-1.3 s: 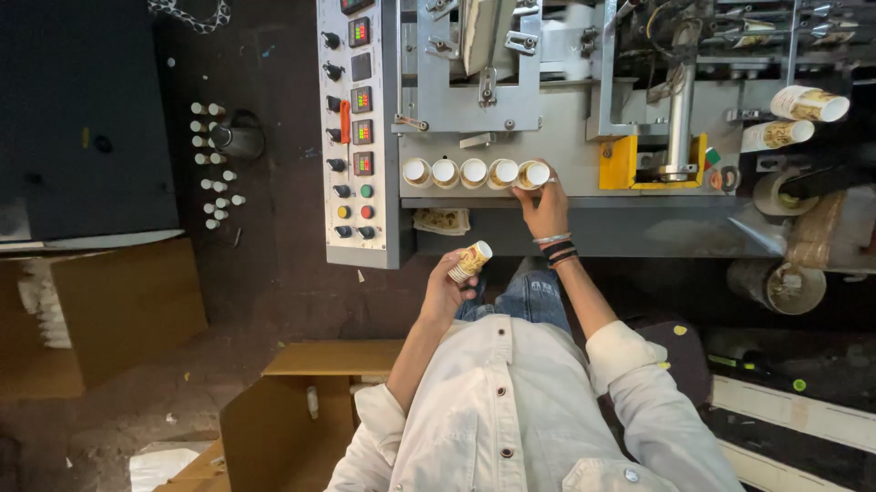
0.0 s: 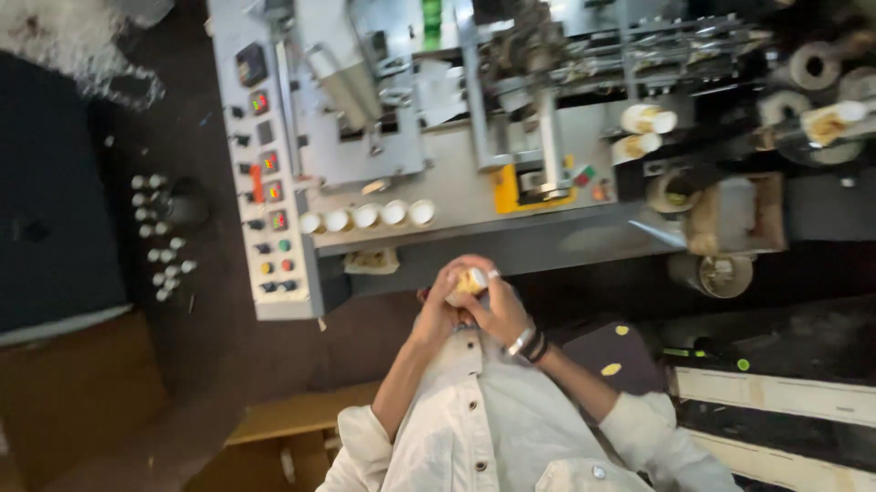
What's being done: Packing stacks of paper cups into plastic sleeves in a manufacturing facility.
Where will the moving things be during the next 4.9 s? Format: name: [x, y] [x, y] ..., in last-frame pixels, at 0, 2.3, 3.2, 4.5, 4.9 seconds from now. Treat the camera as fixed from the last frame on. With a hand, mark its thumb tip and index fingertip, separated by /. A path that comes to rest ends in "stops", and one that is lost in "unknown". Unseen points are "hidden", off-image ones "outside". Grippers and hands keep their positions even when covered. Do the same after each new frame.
stack of printed paper cups: hidden outside [480, 259] [437, 206] [437, 206]
short stack of paper cups: [469, 282] hidden hidden [429, 277] [413, 280]
left hand: [448, 275]/[464, 263] [705, 404]/[735, 401] [447, 279]/[467, 278] [411, 276]/[426, 267] [397, 278]/[413, 272]
right hand: [465, 291]/[471, 257] outside [477, 272]/[478, 242] [437, 266]/[445, 235] [435, 220]/[459, 181]

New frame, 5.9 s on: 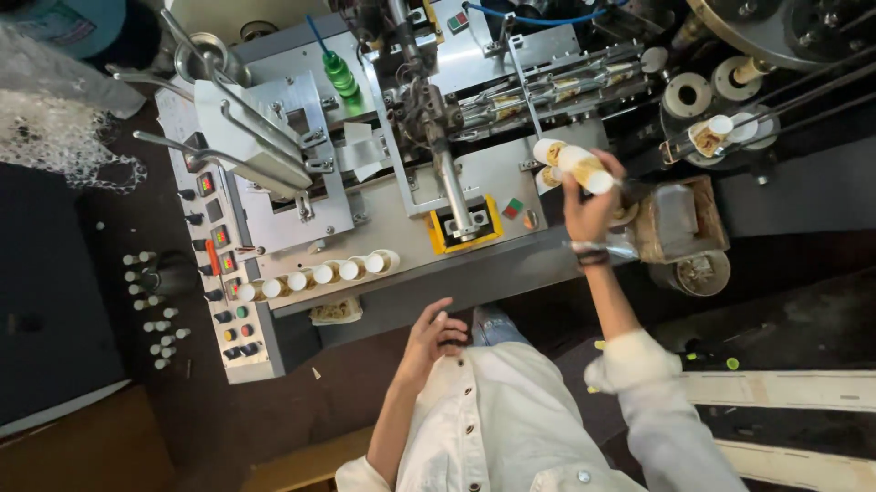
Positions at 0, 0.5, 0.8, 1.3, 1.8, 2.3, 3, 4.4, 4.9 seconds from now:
stack of printed paper cups: [550, 152] [550, 151] [589, 143] [444, 297] [414, 258] [407, 247] [392, 256] stops
short stack of paper cups: [586, 169] [571, 142] [627, 137] [482, 248] [365, 337] [359, 341] [368, 330] hidden hidden
bundle of clear plastic sleeves: [619, 251] [619, 251] [619, 251] [619, 251] [619, 251] [619, 251] [619, 251] [588, 238] [508, 281]
left hand: [442, 315]/[450, 301] [441, 324]/[448, 312] [440, 318]/[447, 306] [387, 316]/[407, 294] [345, 344]/[360, 328] [339, 348]/[356, 334] [348, 335]/[364, 320] [450, 331]/[452, 321] [500, 316]/[469, 286]
right hand: [566, 176]/[596, 157] [534, 159]/[550, 138] [549, 161]/[568, 137] [413, 327]/[418, 293] [379, 277]/[393, 254] [371, 273]/[382, 245] [365, 274]/[377, 240] [587, 246]/[603, 223] [518, 281]/[517, 285]

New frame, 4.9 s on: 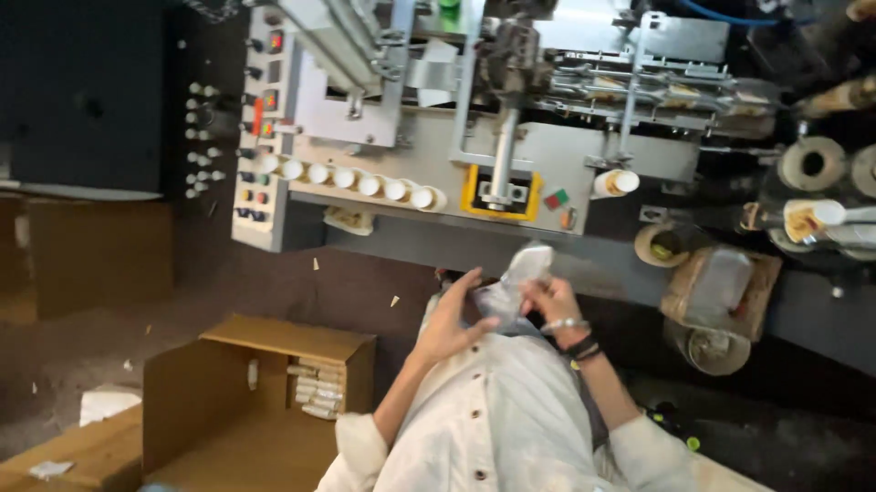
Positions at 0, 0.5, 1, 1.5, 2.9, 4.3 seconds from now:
bundle of clear plastic sleeves: [517, 280] [405, 301] [331, 333] [238, 320] [265, 279] [347, 267]
clear plastic sleeve: hidden hidden hidden [207, 339] [176, 347] [259, 344]
left hand: [490, 317]/[474, 274] [405, 335]/[414, 315] [354, 337]/[376, 334] [277, 291]/[301, 282] [301, 269]/[317, 270] [369, 294]/[378, 293]
right hand: [527, 285]/[524, 288] [418, 295]/[425, 296] [383, 273]/[391, 276] [379, 250]/[376, 246] [413, 273]/[395, 263] [386, 296]/[386, 303]

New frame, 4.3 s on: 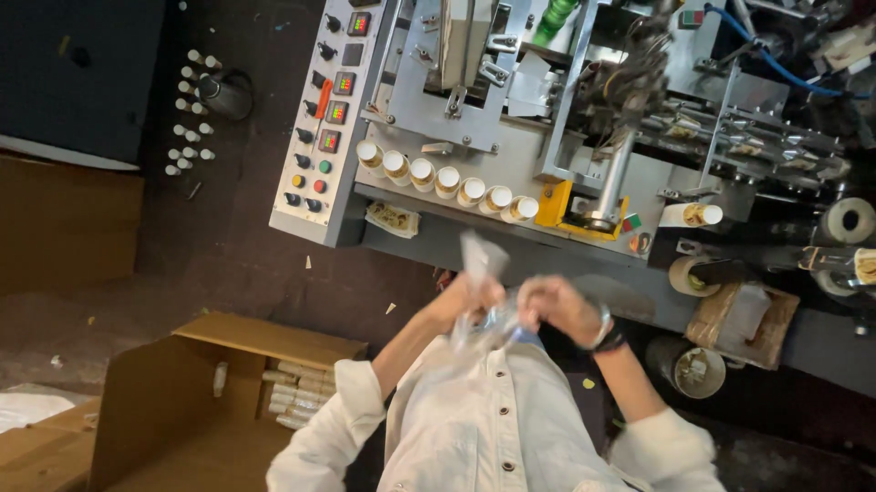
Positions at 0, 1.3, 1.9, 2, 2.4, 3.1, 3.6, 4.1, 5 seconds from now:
stack of printed paper cups: [495, 201] [495, 201] [495, 201] [495, 201] [495, 201] [495, 201] [495, 201] [495, 201] [447, 310]
stack of printed paper cups: [519, 209] [439, 343] [235, 402] stops
bundle of clear plastic sleeves: [479, 267] [414, 299] [303, 360] [363, 330] [444, 276] [469, 246] [464, 243] [465, 204] [443, 257]
clear plastic sleeve: [482, 335] [382, 379] outside outside hidden hidden hidden hidden hidden
clear plastic sleeve: hidden hidden hidden hidden hidden [437, 301] [432, 306] [496, 240] [428, 309]
left hand: [498, 296]/[498, 297] [430, 306]/[437, 304] [329, 366]/[319, 366] [369, 342]/[378, 335] [449, 290]/[452, 287] [480, 255]/[497, 257] [483, 277]/[484, 270] [494, 212]/[499, 211] [453, 271]/[458, 263]
right hand: [530, 301]/[523, 308] [455, 265]/[444, 274] [432, 290]/[427, 281] [424, 299]/[417, 282] [463, 267]/[463, 268] [519, 244]/[502, 241] [506, 268]/[504, 281] [524, 194]/[520, 194] [484, 243]/[474, 252]

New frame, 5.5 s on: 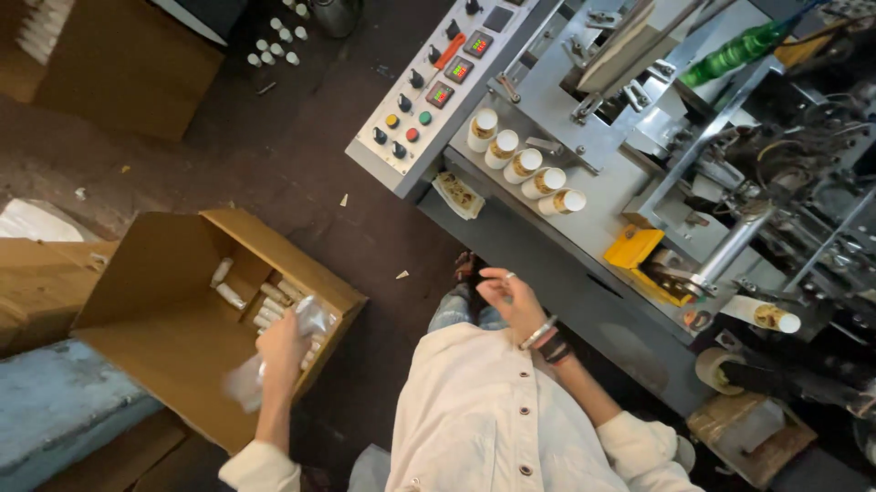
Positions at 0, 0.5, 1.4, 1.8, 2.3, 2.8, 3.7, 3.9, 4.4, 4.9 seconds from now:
stack of printed paper cups: [561, 204] [561, 204] [561, 204] [561, 204] [561, 204] [574, 224] [439, 310] [275, 259] stops
stack of printed paper cups: [348, 297] [237, 290] stops
bundle of clear plastic sleeves: [290, 339] [497, 276] [518, 236] [536, 254] [533, 248] [528, 215] [439, 270] [298, 308] [523, 254] [519, 258]
clear plastic sleeve: [352, 305] [215, 308] hidden hidden hidden hidden hidden hidden hidden hidden
clear plastic sleeve: hidden hidden [558, 295] [518, 306] [516, 308] [551, 249] [418, 314] hidden hidden hidden
left hand: [326, 323]/[314, 312] [503, 305]/[491, 255] [535, 253]/[541, 258] [533, 270]/[532, 276] [536, 282]/[534, 287] [540, 219]/[544, 225] [442, 286]/[439, 269] [328, 303]/[314, 290] [526, 270]/[522, 253] [514, 277]/[526, 253]
right hand: [482, 289]/[481, 272] [512, 273]/[511, 269] [598, 259]/[581, 249] [575, 269]/[564, 276] [566, 295]/[558, 296] [575, 213]/[574, 209] [475, 276]/[475, 257] [478, 270]/[477, 258] [537, 241]/[534, 244] [632, 245]/[621, 243]

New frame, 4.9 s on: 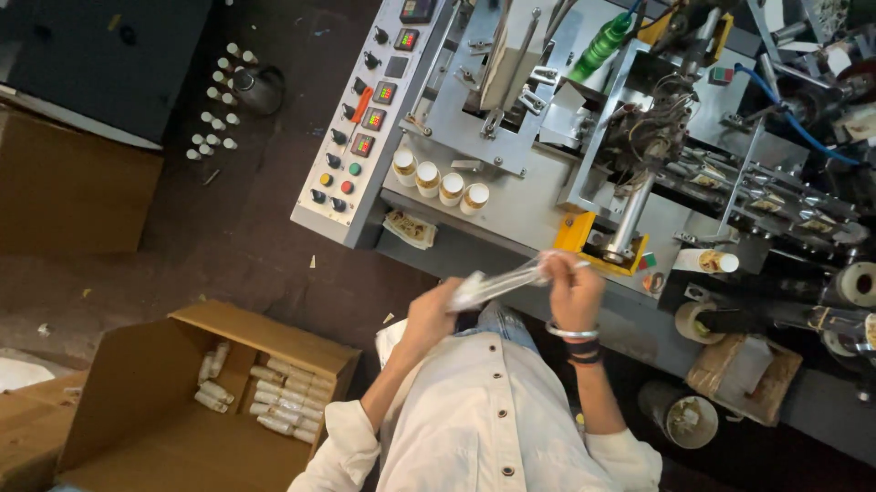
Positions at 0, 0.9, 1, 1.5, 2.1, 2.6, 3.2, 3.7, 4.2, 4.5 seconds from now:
stack of printed paper cups: [474, 198] [474, 198] [474, 198] [496, 202] [442, 335] [423, 337] [263, 345] stops
bundle of clear plastic sleeves: [465, 294] [469, 280] [487, 298] [463, 217] [461, 260] [430, 282] [449, 294] [508, 282] [486, 280] [447, 262]
clear plastic sleeve: [517, 277] [442, 349] [466, 342] [493, 243] [442, 338] [423, 339] hidden hidden hidden hidden
clear plastic sleeve: hidden hidden hidden hidden hidden hidden hidden hidden [541, 274] [522, 288]
left hand: [466, 313]/[470, 287] [478, 287]/[483, 302] [478, 310]/[485, 308] [484, 211]/[489, 209] [476, 277]/[479, 275] [440, 307]/[444, 297] [474, 321]/[448, 263] [509, 287]/[505, 294] [494, 304]/[488, 285] [472, 273]/[482, 277]
right hand: [555, 258]/[547, 257] [485, 305]/[487, 312] [484, 322]/[482, 325] [518, 188]/[512, 182] [475, 284]/[456, 281] [437, 302]/[433, 289] [453, 287]/[452, 285] [519, 288]/[519, 293] [595, 257]/[582, 265] [575, 268]/[567, 251]

